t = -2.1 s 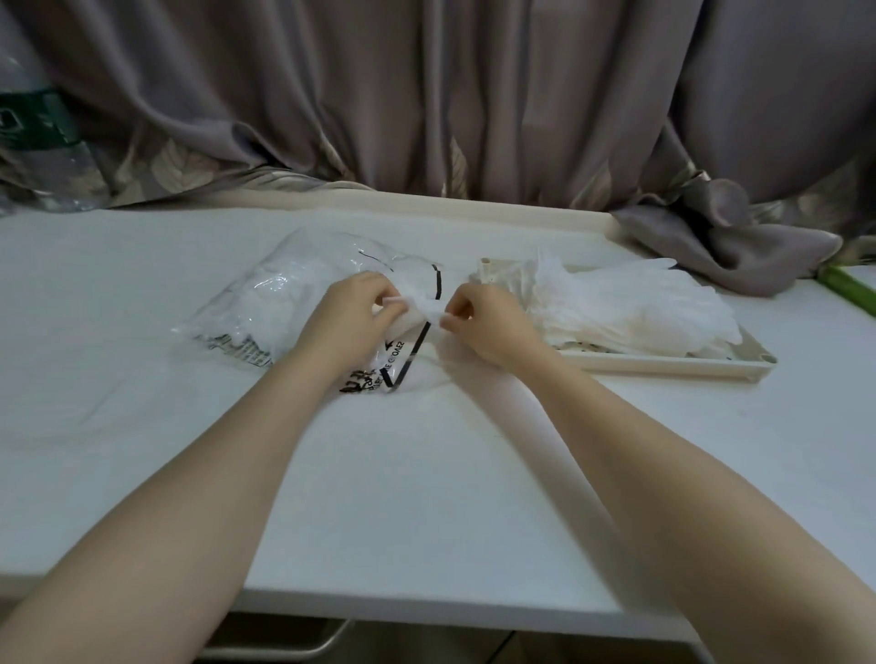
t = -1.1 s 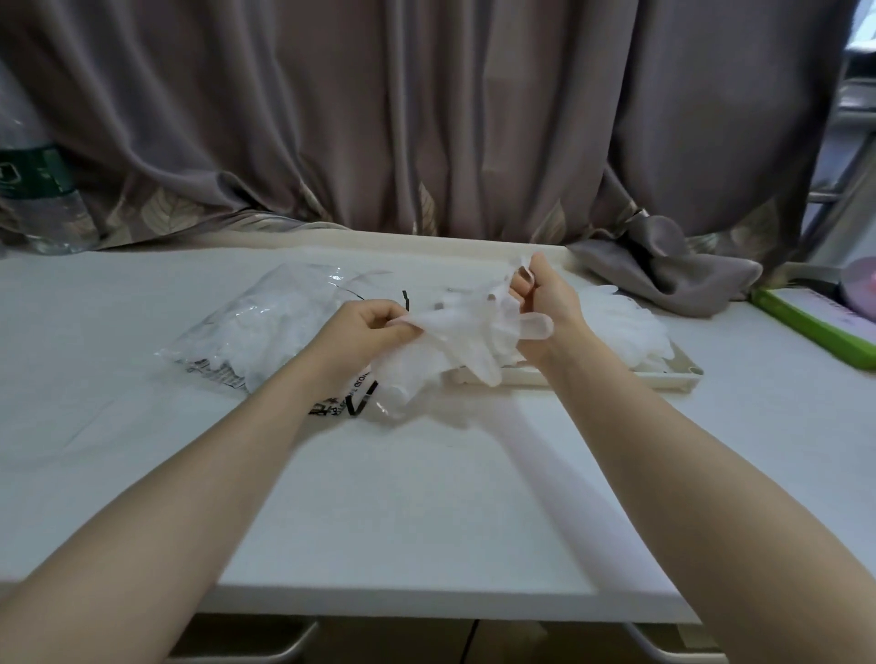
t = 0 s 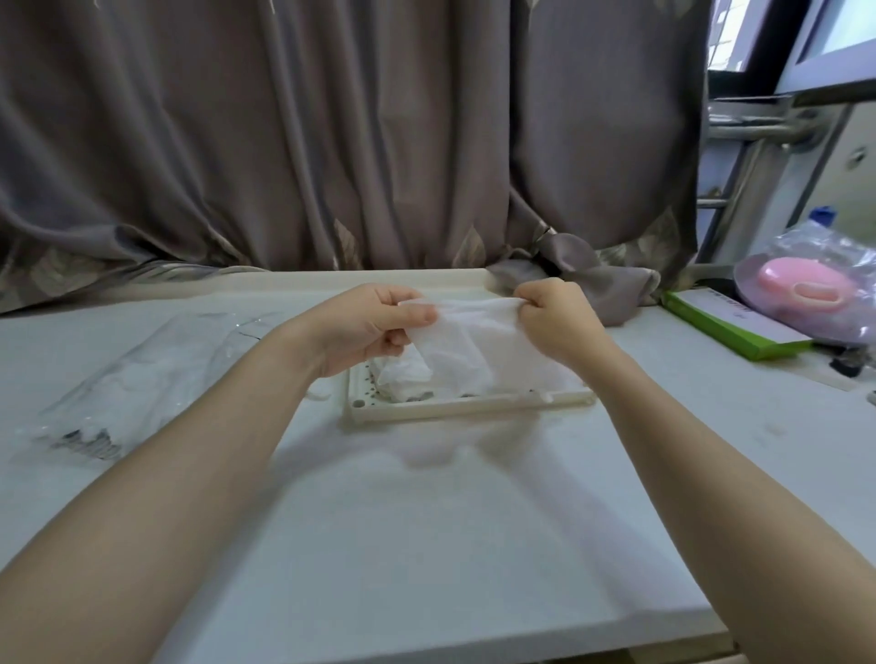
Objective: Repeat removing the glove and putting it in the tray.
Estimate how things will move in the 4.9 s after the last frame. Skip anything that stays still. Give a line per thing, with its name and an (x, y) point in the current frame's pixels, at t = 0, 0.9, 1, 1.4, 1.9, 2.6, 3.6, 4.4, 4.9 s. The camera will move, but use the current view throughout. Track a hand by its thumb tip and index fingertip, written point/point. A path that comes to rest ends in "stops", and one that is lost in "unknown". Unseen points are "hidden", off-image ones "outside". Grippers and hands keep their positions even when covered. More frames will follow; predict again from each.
clear printed plastic bag: (144, 383) (144, 383) (144, 383) (144, 383) (144, 383) (173, 381) (177, 374) stops
translucent white disposable glove: hidden hidden hidden hidden hidden (271, 387) (306, 339) (420, 389) (387, 401)
left hand: (439, 319)/(441, 322) (414, 351)/(397, 364) (430, 346)/(386, 371) (461, 377)/(427, 334) (441, 356)/(426, 307) (281, 400)/(275, 363) (331, 374)/(325, 311) (415, 377)/(426, 383) (398, 312)/(429, 296)
right hand: (533, 307)/(530, 325) (527, 353)/(511, 346) (510, 346)/(498, 344) (475, 388)/(496, 324) (458, 369)/(504, 302) (313, 383)/(316, 391) (370, 274)/(349, 275) (444, 272)/(444, 299) (417, 286)/(369, 324)

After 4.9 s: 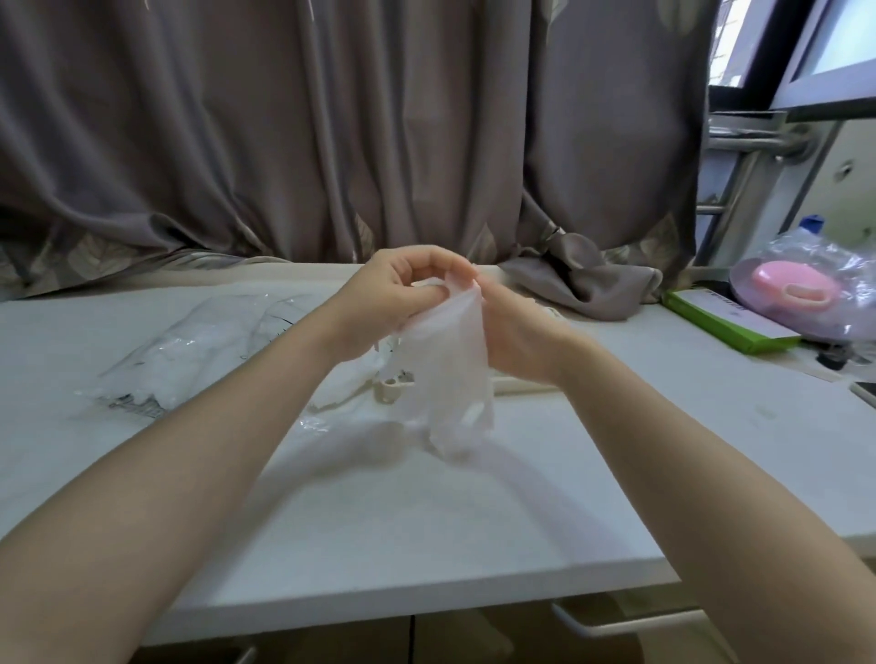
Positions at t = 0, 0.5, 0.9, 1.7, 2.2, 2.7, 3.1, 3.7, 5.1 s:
clear printed plastic bag: (212, 349) (212, 349) (212, 349) (212, 349) (212, 349) (212, 349) (217, 360) (203, 363) (194, 357)
translucent white disposable glove: (445, 363) (494, 376) (516, 352) (497, 315) (495, 331) (495, 331) (495, 331) (495, 331) hidden
translucent white disposable glove: hidden hidden hidden hidden hidden hidden (321, 384) (329, 374) (403, 359)
left hand: (442, 292)/(475, 277) (472, 265)/(474, 299) (470, 266)/(472, 278) (427, 292)/(452, 302) (475, 370)/(447, 316) (353, 322)/(366, 311) (298, 371)/(304, 345) (292, 317)/(295, 324) (383, 293)/(383, 304)
right hand: (458, 270)/(413, 304) (463, 314)/(470, 299) (510, 336)/(516, 344) (532, 278)/(533, 302) (499, 377)/(515, 316) (410, 329)/(406, 321) (338, 398)/(356, 386) (319, 350)/(332, 349) (389, 334)/(400, 327)

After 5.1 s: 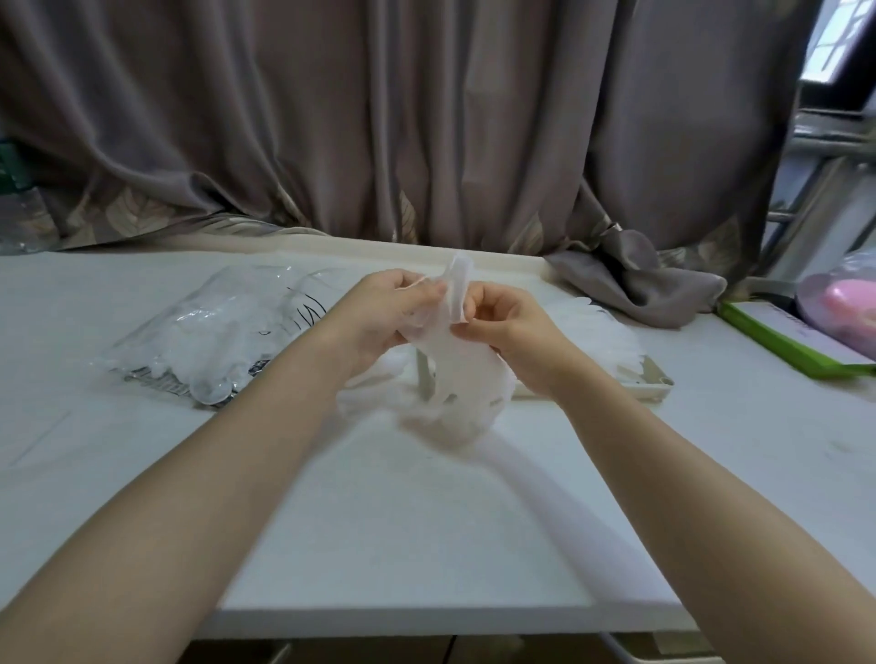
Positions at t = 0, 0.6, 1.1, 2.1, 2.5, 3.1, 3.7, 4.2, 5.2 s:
translucent white disposable glove: (463, 356) (507, 341) (587, 370) (585, 255) (539, 326) (538, 334) (538, 334) (538, 334) hidden
translucent white disposable glove: hidden hidden hidden hidden hidden hidden hidden (341, 376) (480, 334)
left hand: (447, 282)/(445, 295) (503, 285)/(515, 276) (521, 294)/(526, 305) (505, 246)/(516, 221) (453, 311)/(476, 320) (515, 376)/(478, 317) (483, 361)/(464, 320) (324, 335)/(340, 311) (447, 316)/(445, 315)
right hand: (451, 329)/(467, 323) (511, 280)/(476, 292) (547, 320)/(571, 329) (621, 266)/(606, 260) (602, 336)/(594, 333) (547, 378)/(570, 314) (563, 370)/(574, 322) (354, 374)/(358, 356) (536, 310)/(513, 309)

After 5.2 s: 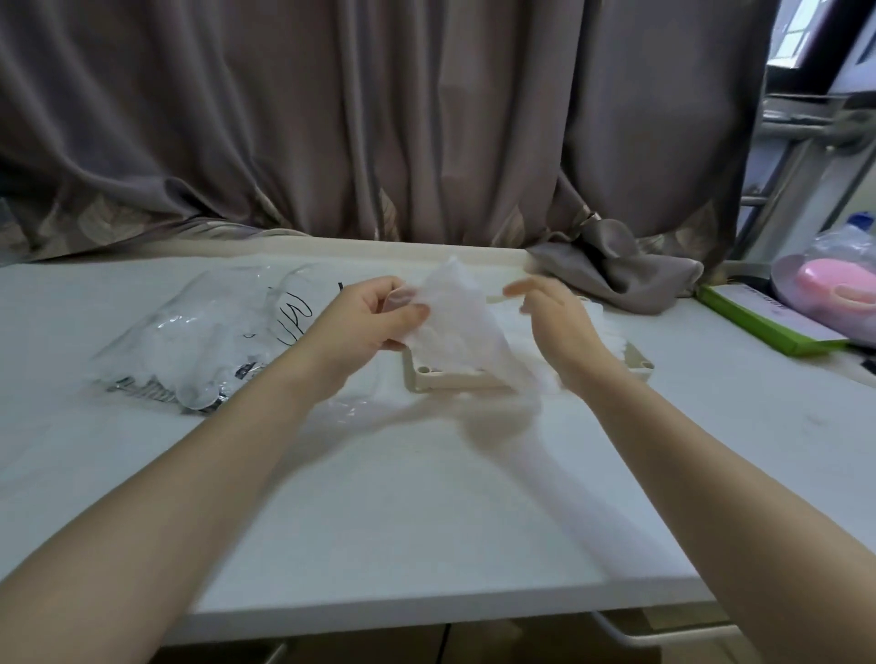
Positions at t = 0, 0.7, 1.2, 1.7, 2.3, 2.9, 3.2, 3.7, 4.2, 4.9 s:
clear printed plastic bag: (219, 335) (219, 335) (219, 335) (219, 335) (219, 335) (215, 338) (301, 346) (292, 348) (251, 335) (239, 314)
translucent white disposable glove: (463, 326) (531, 360) (533, 327) (533, 324) (533, 324) (533, 324) (533, 324) (533, 324) (533, 324) hidden
translucent white disposable glove: hidden hidden hidden hidden hidden hidden hidden hidden (403, 331) (443, 357)
left hand: (429, 309)/(426, 309) (538, 301)/(521, 319) (468, 276)/(479, 293) (477, 274)/(460, 242) (501, 366)/(464, 301) (242, 332)/(254, 314) (289, 307)/(326, 293) (311, 321)/(318, 298) (313, 340)/(310, 308) (404, 297)/(409, 307)
right hand: (517, 300)/(496, 300) (493, 307)/(514, 324) (589, 301)/(580, 310) (567, 281)/(583, 276) (537, 362)/(570, 305) (356, 324)/(365, 332) (327, 360)/(316, 333) (326, 356)/(330, 371) (405, 291)/(416, 305) (493, 347)/(467, 346)

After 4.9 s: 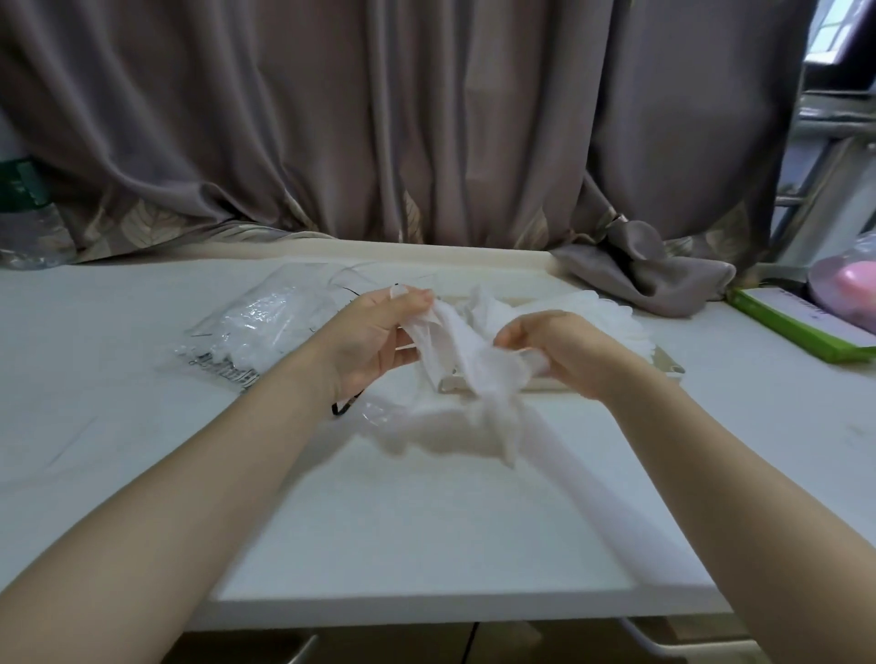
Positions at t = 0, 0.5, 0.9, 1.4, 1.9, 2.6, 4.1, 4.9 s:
clear printed plastic bag: (274, 326) (274, 326) (274, 326) (274, 326) (274, 326) (274, 326) (274, 326) (344, 351)
translucent white disposable glove: (472, 359) (470, 358) (506, 363) (517, 372) (543, 330) (613, 222) (556, 328) (556, 328)
left hand: (434, 299)/(440, 309) (468, 242)/(446, 289) (481, 319)/(466, 336) (521, 299)/(502, 318) (533, 229)/(526, 263) (562, 196)/(562, 206) (507, 315)/(498, 299) (256, 307)/(273, 328)
right hand: (521, 350)/(495, 348) (493, 332)/(493, 341) (524, 298)/(507, 329) (510, 322)/(509, 319) (584, 293)/(569, 294) (652, 215)/(636, 206) (518, 332)/(552, 271) (304, 371)/(319, 296)

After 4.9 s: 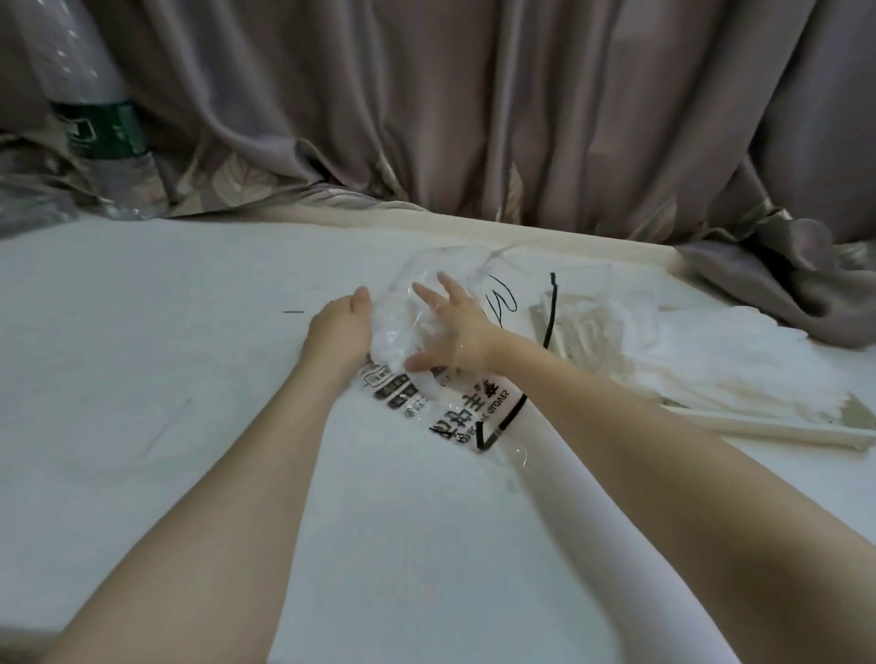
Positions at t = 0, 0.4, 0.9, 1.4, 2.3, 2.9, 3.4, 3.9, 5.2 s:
clear printed plastic bag: (445, 349) (445, 350) (437, 358) (409, 334) (299, 335) (277, 322) stops
translucent white disposable glove: hidden (401, 330) (490, 382) (551, 406) (617, 368) (706, 372) (807, 434) outside (731, 352)
left hand: (354, 289)/(365, 312) (366, 275)/(376, 302) (377, 303)/(335, 307) (585, 428)/(575, 356) (455, 358)/(446, 309) (671, 294)/(709, 319) (776, 327)/(770, 373) (777, 270)/(797, 278) (697, 298)/(681, 297)
right hand: (400, 367)/(418, 281) (409, 348)/(397, 318) (527, 398)/(495, 325) (559, 400)/(531, 366) (644, 295)/(659, 305) (765, 299)/(768, 330) (726, 355)/(717, 337) outside/(846, 342) (798, 305)/(780, 309)

